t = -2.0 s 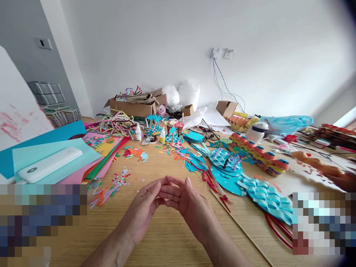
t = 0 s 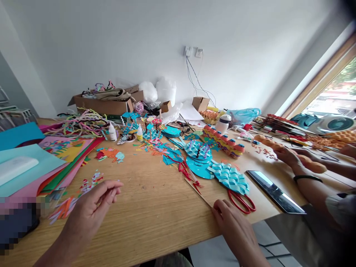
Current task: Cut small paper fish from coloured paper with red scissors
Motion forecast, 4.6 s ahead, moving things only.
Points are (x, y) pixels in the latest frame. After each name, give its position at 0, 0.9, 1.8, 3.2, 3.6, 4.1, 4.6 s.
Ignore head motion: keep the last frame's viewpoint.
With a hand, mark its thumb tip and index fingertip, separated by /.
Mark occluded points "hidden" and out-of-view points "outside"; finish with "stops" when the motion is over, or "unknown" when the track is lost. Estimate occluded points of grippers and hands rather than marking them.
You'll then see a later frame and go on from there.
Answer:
thin wooden stick: (207, 202) (216, 198) (218, 190) (186, 186) stops
left hand: (117, 194)/(121, 188) (129, 192)/(129, 190) (107, 179)/(110, 173) (143, 161)/(151, 161) (141, 178)/(153, 178) (116, 193)/(129, 191) (92, 206)/(103, 198)
right hand: (214, 206)/(215, 214) (221, 206)/(221, 213) (204, 199)/(202, 207) unknown

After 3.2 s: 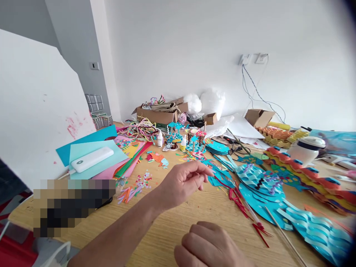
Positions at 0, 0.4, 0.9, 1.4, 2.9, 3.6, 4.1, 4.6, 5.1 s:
light blue paper sheet: (99, 162) (99, 162) (99, 162) (99, 162) (99, 162) (99, 162) (99, 162) (99, 162) (85, 162)
white power bank: (92, 159) (92, 159) (92, 159) (92, 159) (92, 159) (97, 156) (96, 157) (94, 155) (86, 146)
left hand: (206, 178)/(215, 180) (198, 194)/(211, 199) (172, 200)/(183, 202) (147, 202)/(156, 198) (133, 146)/(133, 144) (101, 159)/(100, 150) (99, 160)/(99, 148) (100, 161)/(99, 146) (97, 153)/(95, 137)

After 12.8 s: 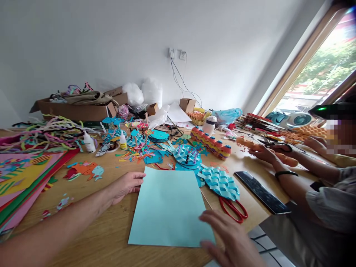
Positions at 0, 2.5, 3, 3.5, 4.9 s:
red scissors: (231, 207) (94, 205) (113, 194) (109, 194) (108, 181)
light blue paper sheet: (170, 207) (178, 197) stops
green paper fish: (41, 159) (41, 159) (41, 159) (42, 160) (97, 184)
left hand: (149, 179)/(150, 176) (2, 154)/(3, 153) unknown
right hand: (200, 235)/(198, 217) (112, 207)/(113, 204) (122, 198)/(124, 199) (119, 201)/(122, 202) (108, 186)/(120, 178)

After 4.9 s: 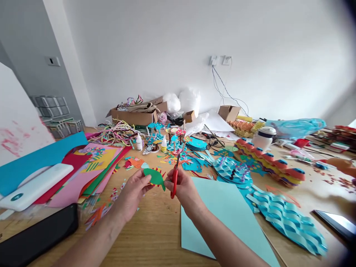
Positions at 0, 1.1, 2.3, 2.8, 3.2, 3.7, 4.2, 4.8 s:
red scissors: (175, 177) (161, 205) stops
green paper fish: (154, 177) (139, 171) (139, 174) (139, 174) (138, 174) (138, 175) (141, 176) (141, 177)
left hand: (153, 176)/(154, 173) (147, 177)/(143, 178) (149, 179)/(145, 181) (148, 179)/(145, 182) (148, 180)/(144, 183) (148, 181)/(144, 182) (151, 182)/(147, 184) (151, 183)/(146, 185)
right hand: (163, 182)/(170, 177) (155, 195)/(159, 207) (150, 198)/(158, 213) (151, 197)/(154, 214) (150, 199)/(153, 213) (152, 200)/(156, 215) (150, 199)/(159, 212) (151, 200)/(159, 213)

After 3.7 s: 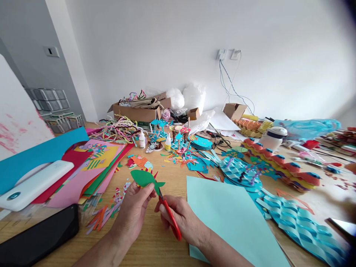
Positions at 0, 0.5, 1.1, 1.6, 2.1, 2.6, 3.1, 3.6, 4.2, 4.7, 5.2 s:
green paper fish: (145, 179) (148, 181) (148, 181) (148, 180) (150, 182) (150, 182) (149, 181) (145, 180) (148, 181) (150, 184) (150, 185)

